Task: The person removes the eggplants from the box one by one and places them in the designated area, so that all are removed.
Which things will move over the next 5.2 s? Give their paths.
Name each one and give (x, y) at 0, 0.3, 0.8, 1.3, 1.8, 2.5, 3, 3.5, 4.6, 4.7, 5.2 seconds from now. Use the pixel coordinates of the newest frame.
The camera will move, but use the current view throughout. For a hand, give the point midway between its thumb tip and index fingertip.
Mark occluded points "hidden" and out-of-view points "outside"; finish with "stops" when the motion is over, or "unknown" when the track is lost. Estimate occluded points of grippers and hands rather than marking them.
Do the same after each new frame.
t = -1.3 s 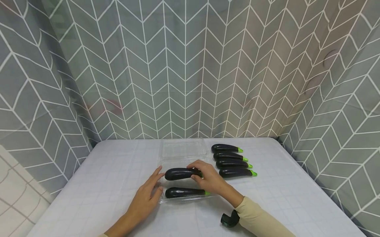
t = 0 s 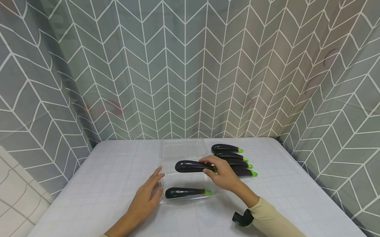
dark purple eggplant with green stem: (195, 167) (198, 166) (203, 165) (210, 166) (217, 169) (228, 171) (234, 171) (239, 172) (241, 178) stops
right hand: (200, 168) (203, 167) (208, 167) (216, 168) (222, 170) (234, 173) (240, 172) (245, 173) (246, 178) stops

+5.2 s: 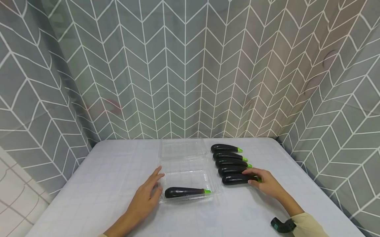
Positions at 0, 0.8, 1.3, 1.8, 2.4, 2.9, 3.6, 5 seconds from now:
dark purple eggplant with green stem: (185, 192) (185, 192) (185, 192) (185, 192) (185, 192) (185, 192) (185, 191) (184, 182)
right hand: (245, 179) (245, 178) (239, 165) (218, 166) (200, 176) (190, 185) (185, 190) (182, 184)

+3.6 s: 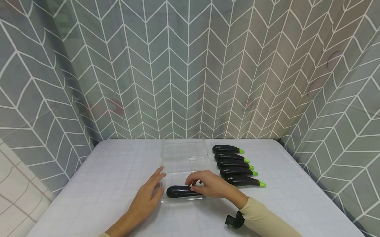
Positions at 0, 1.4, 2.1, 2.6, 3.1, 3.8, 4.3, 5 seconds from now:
dark purple eggplant with green stem: (187, 192) (186, 182) (187, 178) (188, 177) (193, 174) (198, 174) (206, 172) (216, 172)
right hand: (187, 190) (184, 184) (185, 180) (187, 179) (193, 175) (198, 175) (206, 173) (217, 173)

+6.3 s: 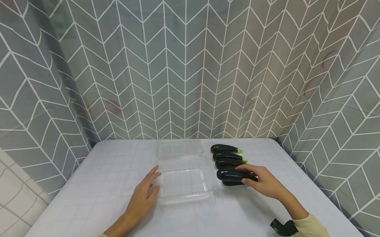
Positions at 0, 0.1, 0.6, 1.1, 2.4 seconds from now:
dark purple eggplant with green stem: (238, 175) (239, 175) (244, 180) (247, 184) (246, 190)
right hand: (239, 177) (240, 177) (244, 181) (248, 185) (247, 192)

